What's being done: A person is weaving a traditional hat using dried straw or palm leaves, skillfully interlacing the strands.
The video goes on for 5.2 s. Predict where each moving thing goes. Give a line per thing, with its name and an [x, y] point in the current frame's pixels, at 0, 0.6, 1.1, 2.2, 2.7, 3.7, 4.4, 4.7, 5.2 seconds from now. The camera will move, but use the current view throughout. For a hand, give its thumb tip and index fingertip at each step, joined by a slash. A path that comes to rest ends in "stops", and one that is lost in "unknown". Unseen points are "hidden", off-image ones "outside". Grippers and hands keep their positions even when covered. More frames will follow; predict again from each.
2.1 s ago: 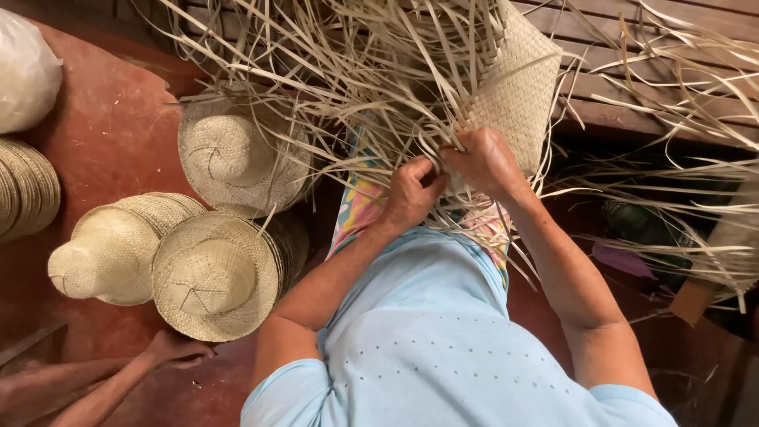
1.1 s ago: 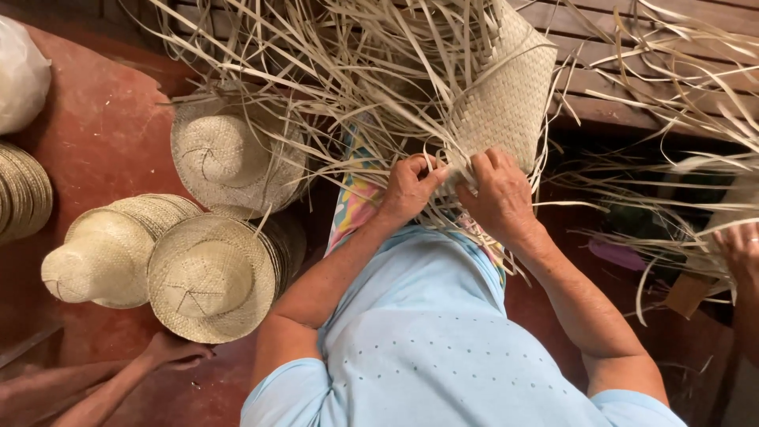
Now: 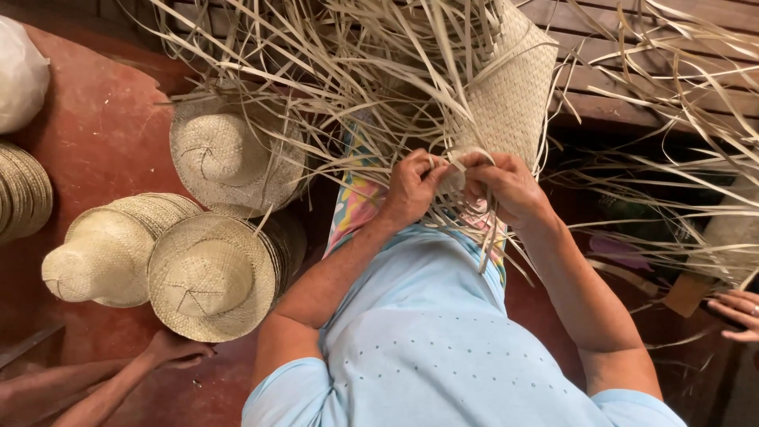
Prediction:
left hand: [447, 165]/[441, 176] [442, 164]/[432, 183] [446, 152]/[424, 175] [379, 87]/[364, 96] [453, 162]/[449, 170] [437, 155]/[428, 166] [431, 166]/[416, 167] [426, 173]/[421, 175] [425, 177]/[426, 176]
right hand: [468, 173]/[463, 168] [444, 155]/[449, 167] [476, 173]/[484, 166] [466, 223]/[467, 225] [455, 223]/[456, 228] [429, 181]/[425, 175] [443, 188]/[450, 210] [437, 187]/[441, 209] [424, 164]/[422, 159]

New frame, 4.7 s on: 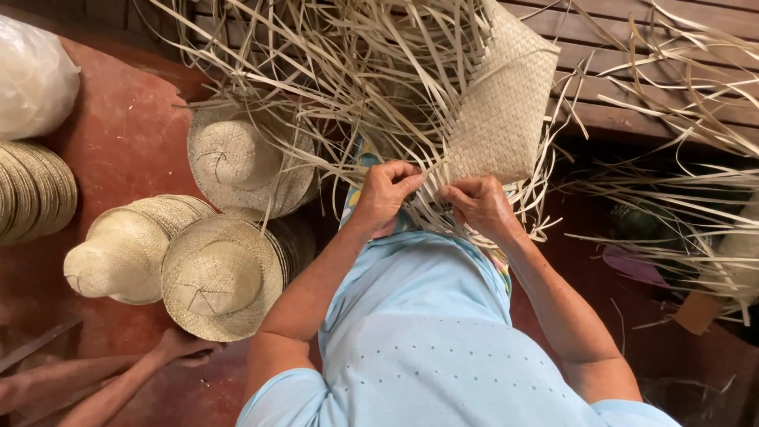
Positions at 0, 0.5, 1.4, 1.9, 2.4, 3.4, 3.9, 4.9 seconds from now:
left hand: [429, 177]/[423, 179] [428, 181]/[429, 180] [432, 181]/[432, 181] [441, 178]/[440, 178] [440, 180]/[442, 176] [439, 182]/[438, 181] [438, 171]/[433, 186] [444, 177]/[444, 180]
right hand: [439, 191]/[442, 212] [426, 168]/[424, 163] [428, 165]/[424, 166] [437, 216]/[434, 214] [450, 201]/[448, 201] [438, 163]/[438, 159] [444, 209]/[446, 200] [456, 200]/[457, 210]

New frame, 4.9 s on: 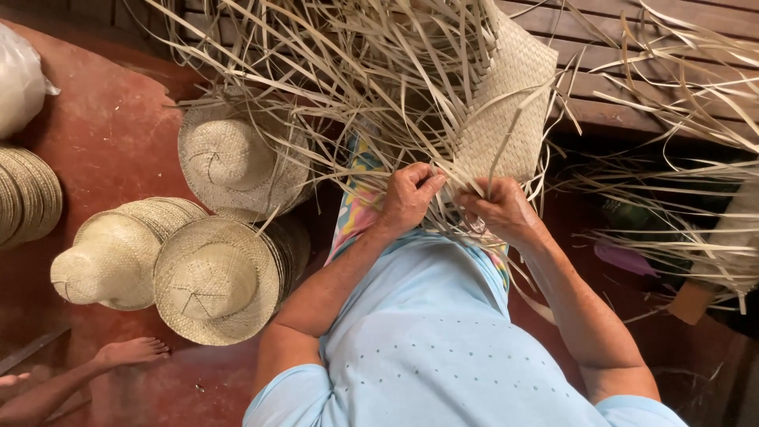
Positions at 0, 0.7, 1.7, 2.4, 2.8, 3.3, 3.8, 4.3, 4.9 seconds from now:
left hand: [443, 178]/[442, 180] [445, 178]/[435, 189] [451, 167]/[442, 184] [452, 174]/[442, 184] [452, 173]/[436, 193] [447, 159]/[432, 185] [461, 167]/[444, 178] [394, 92]/[392, 116] [443, 168]/[432, 178]
right hand: [457, 201]/[458, 211] [443, 161]/[440, 159] [466, 213]/[506, 220] [466, 169]/[462, 162] [457, 157]/[457, 152] [465, 191]/[472, 194] [444, 226]/[464, 183] [466, 225]/[470, 229] [464, 184]/[474, 180]

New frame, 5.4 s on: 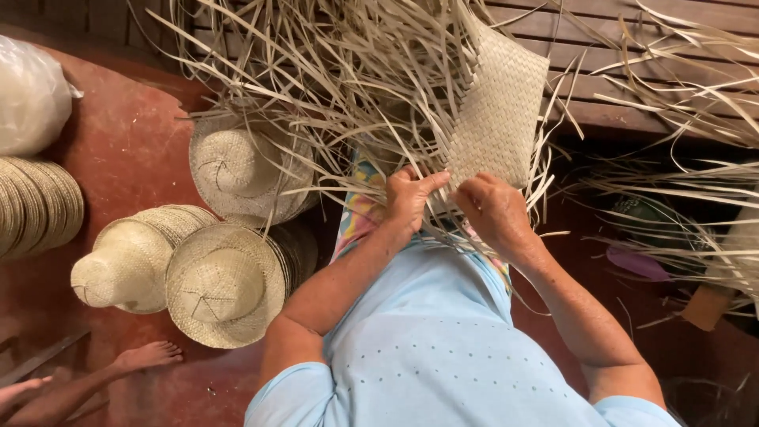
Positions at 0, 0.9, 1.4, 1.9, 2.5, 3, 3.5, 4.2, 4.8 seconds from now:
left hand: [448, 175]/[433, 175] [435, 163]/[430, 183] [447, 193]/[437, 181] [425, 188]/[424, 183] [427, 190]/[423, 192] [428, 187]/[427, 187] [428, 182]/[435, 183] [434, 186]/[435, 186] [437, 187]/[437, 187]
right hand: [458, 195]/[463, 200] [356, 273]/[339, 262] [454, 193]/[459, 195] [454, 197]/[456, 196] [422, 177]/[415, 165] [428, 177]/[418, 175] [434, 202]/[427, 196] [443, 199]/[449, 194] [451, 209]/[449, 204]

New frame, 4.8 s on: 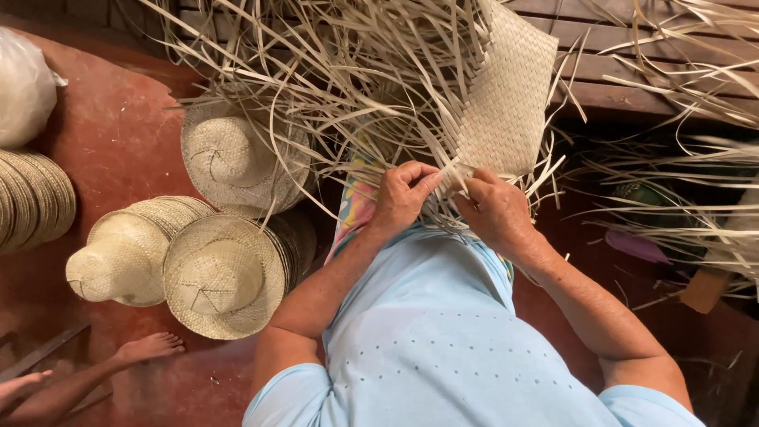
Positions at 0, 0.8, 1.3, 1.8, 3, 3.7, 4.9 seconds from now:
right hand: [456, 198]/[455, 193] [451, 167]/[437, 156] [442, 157]/[448, 163] [465, 197]/[472, 208] [457, 167]/[450, 154] [459, 166]/[475, 173] [463, 154]/[456, 148]

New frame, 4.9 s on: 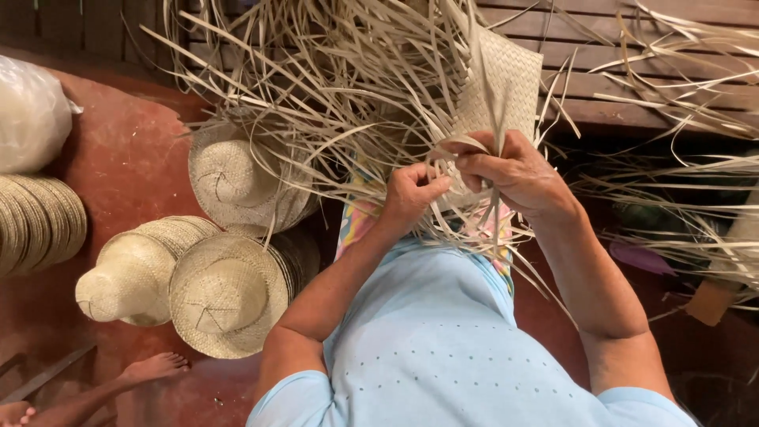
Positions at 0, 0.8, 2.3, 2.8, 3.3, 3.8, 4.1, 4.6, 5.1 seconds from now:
partly woven straw hat: [496, 102] [498, 104] [489, 125] [490, 128] [489, 125] [495, 124] [493, 121] [493, 113] [496, 111]
left hand: [451, 180]/[438, 190] [448, 174]/[432, 196] [400, 152]/[395, 166] [444, 180]/[430, 193] [442, 183]/[421, 203] [440, 172]/[435, 189] [450, 184]/[437, 183] [444, 170]/[432, 177] [438, 163]/[426, 188]
right hand: [456, 169]/[449, 163] [447, 156]/[466, 165] [463, 228]/[469, 234] [438, 225]/[448, 232] [420, 226]/[426, 229] [428, 223]/[432, 225] [432, 227]/[435, 228] [441, 178]/[433, 163] [434, 186]/[433, 183]

